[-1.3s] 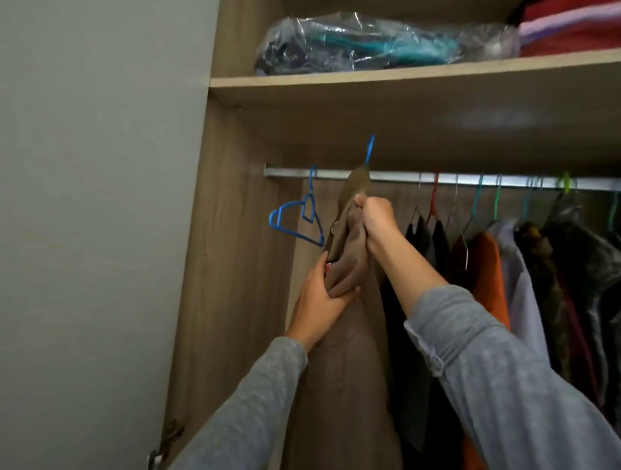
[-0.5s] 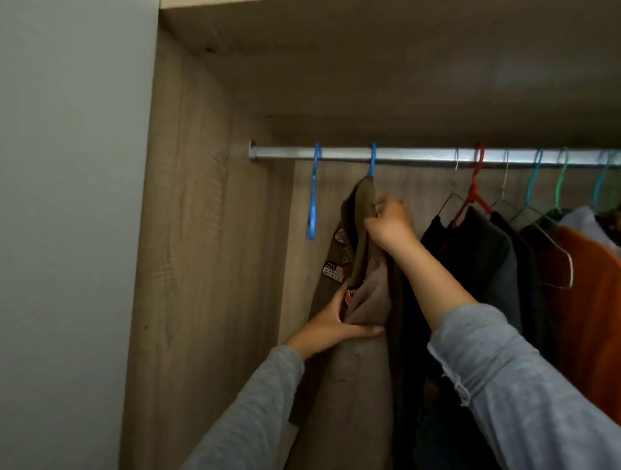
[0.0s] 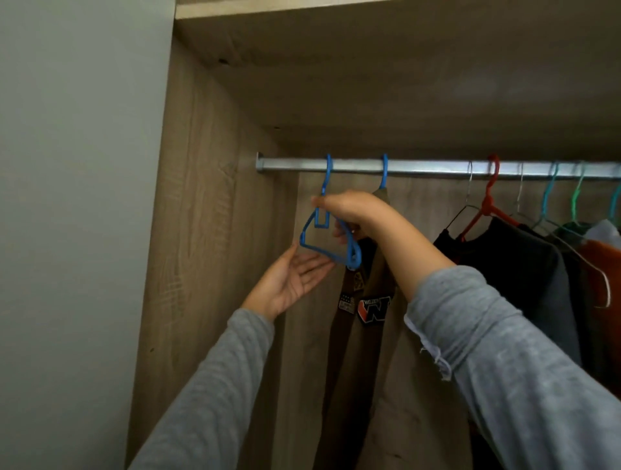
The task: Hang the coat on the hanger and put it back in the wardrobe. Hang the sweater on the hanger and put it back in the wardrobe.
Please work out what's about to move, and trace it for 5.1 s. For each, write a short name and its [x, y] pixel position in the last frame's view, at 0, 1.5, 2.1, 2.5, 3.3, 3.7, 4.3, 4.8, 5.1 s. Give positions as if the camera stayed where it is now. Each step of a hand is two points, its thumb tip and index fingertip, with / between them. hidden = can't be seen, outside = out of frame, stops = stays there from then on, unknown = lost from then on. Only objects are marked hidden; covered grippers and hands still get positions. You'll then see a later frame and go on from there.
blue plastic hanger: [325, 221] outside hidden hidden hidden hidden hidden hidden hidden
left hand: [301, 241]/[325, 256] outside unknown
right hand: [313, 199]/[324, 215] outside unknown

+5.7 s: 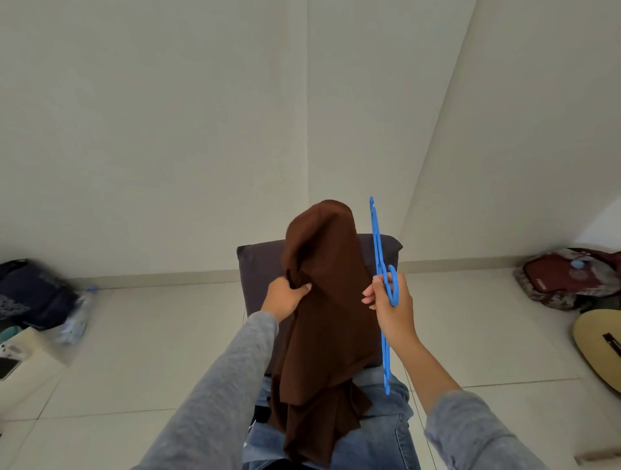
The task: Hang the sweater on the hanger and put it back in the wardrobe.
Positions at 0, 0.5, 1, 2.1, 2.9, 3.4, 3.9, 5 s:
blue plastic hanger: [382, 276] [342, 244] [336, 178] [402, 220] [353, 177] [389, 209] [366, 212] [375, 89]
dark brown sweater: [325, 325] [315, 306] [283, 256] [330, 260] [314, 294] [313, 287] [290, 304] [291, 283]
left hand: [312, 284]/[300, 281] [306, 201]/[309, 205] [269, 128]/[271, 123] [313, 107]/[314, 114] [268, 255]/[253, 255] [205, 166]/[216, 180] [259, 125]/[266, 143] [283, 123]/[272, 141]
right hand: [376, 275]/[373, 278] [313, 258]/[334, 246] [320, 171]/[314, 179] [373, 171]/[365, 196] [328, 160]/[327, 164] [368, 191]/[377, 205] [381, 171]/[355, 202] [449, 30]/[400, 116]

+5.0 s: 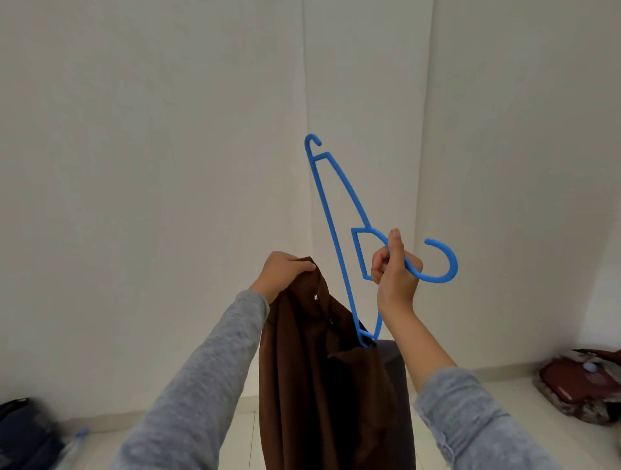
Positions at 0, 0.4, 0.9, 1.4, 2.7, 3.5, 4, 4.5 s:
blue plastic hanger: [367, 254] [367, 277] [348, 300] [337, 312] [330, 351] outside hidden hidden
dark brown sweater: [320, 383] [311, 381] [311, 385] [311, 392] outside outside hidden hidden
left hand: [315, 266]/[307, 275] [317, 243]/[316, 261] [276, 232]/[273, 256] [239, 245]/[245, 270] [272, 339]/[278, 341] [540, 421]/[500, 412] unknown
right hand: [394, 231]/[380, 266] [393, 264]/[383, 297] [366, 280]/[354, 292] [350, 296]/[344, 309] [323, 327]/[324, 331] outside unknown

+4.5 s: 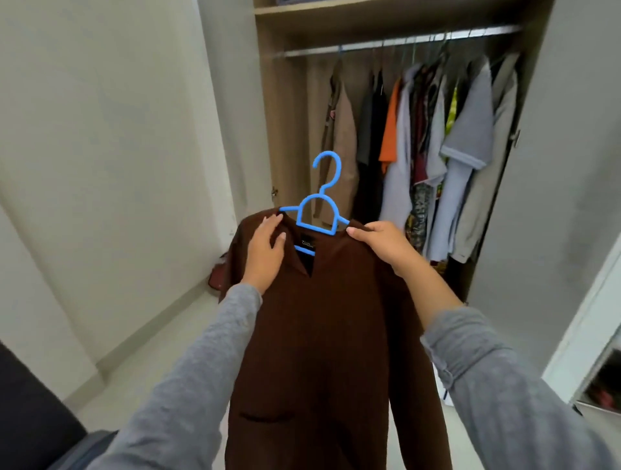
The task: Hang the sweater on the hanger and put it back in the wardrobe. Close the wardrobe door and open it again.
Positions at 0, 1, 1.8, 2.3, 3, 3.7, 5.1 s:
blue plastic hanger: [318, 214] [298, 116] [312, 70] [318, 69] stops
dark brown sweater: [320, 349] [287, 196] [312, 134] [315, 127] [312, 133] [324, 147] [324, 147]
mirrored wardrobe door: [553, 194] [553, 194] [553, 194] [553, 194] [553, 194] [553, 194] [559, 123]
left hand: [284, 236]/[281, 218] [311, 180]/[295, 163] [322, 126]/[316, 114] [322, 119]/[316, 107] [320, 149]/[322, 144] [376, 154]/[373, 145] outside
right hand: [345, 229]/[352, 244] [299, 124]/[297, 132] [315, 78]/[315, 85] [319, 74]/[319, 80] [321, 115]/[323, 106] [408, 142]/[407, 140] [595, 155]/[586, 155]

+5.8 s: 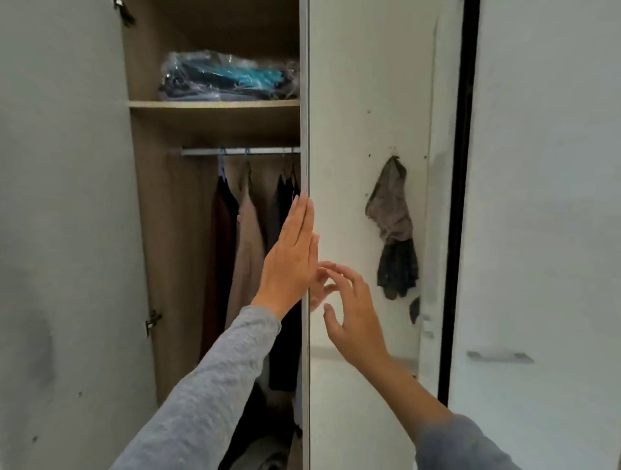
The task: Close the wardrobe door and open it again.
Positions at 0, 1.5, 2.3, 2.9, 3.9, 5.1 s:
mirrored wardrobe door: [378, 262] [354, 234] [307, 246] stops
white wardrobe door with sticker: [68, 271] [68, 271] [68, 271] [68, 271] outside [184, 232]
left hand: [317, 236]/[309, 198] [306, 235]/[297, 215] [269, 264]/[262, 241] [22, 286]/[5, 248] [87, 287]/[100, 261] [239, 247]/[234, 224]
right hand: [320, 299]/[322, 269] [331, 237]/[339, 216] [318, 277]/[318, 251] [128, 281]/[133, 247] [77, 239]/[70, 193] [258, 242]/[265, 219]

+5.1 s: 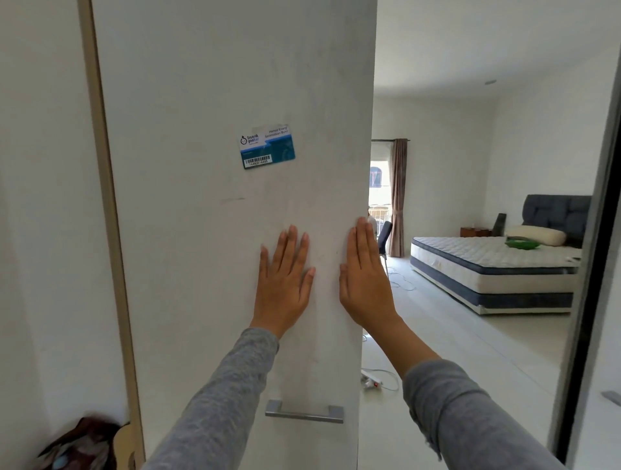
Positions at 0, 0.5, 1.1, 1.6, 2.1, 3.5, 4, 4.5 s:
white wardrobe door with sticker: [243, 252] [240, 254] [240, 259] [235, 260] outside stops
plain white wardrobe door: [605, 388] [605, 388] [605, 388] [605, 388] [605, 388] [605, 388] outside outside
left hand: [309, 269]/[302, 234] [304, 273]/[298, 244] [304, 273]/[298, 244] [303, 274]/[297, 244] [338, 308]/[316, 273] outside outside outside
right hand: [344, 260]/[357, 225] [337, 261]/[354, 229] [333, 258]/[353, 228] [334, 261]/[351, 231] [382, 315]/[374, 275] outside outside outside

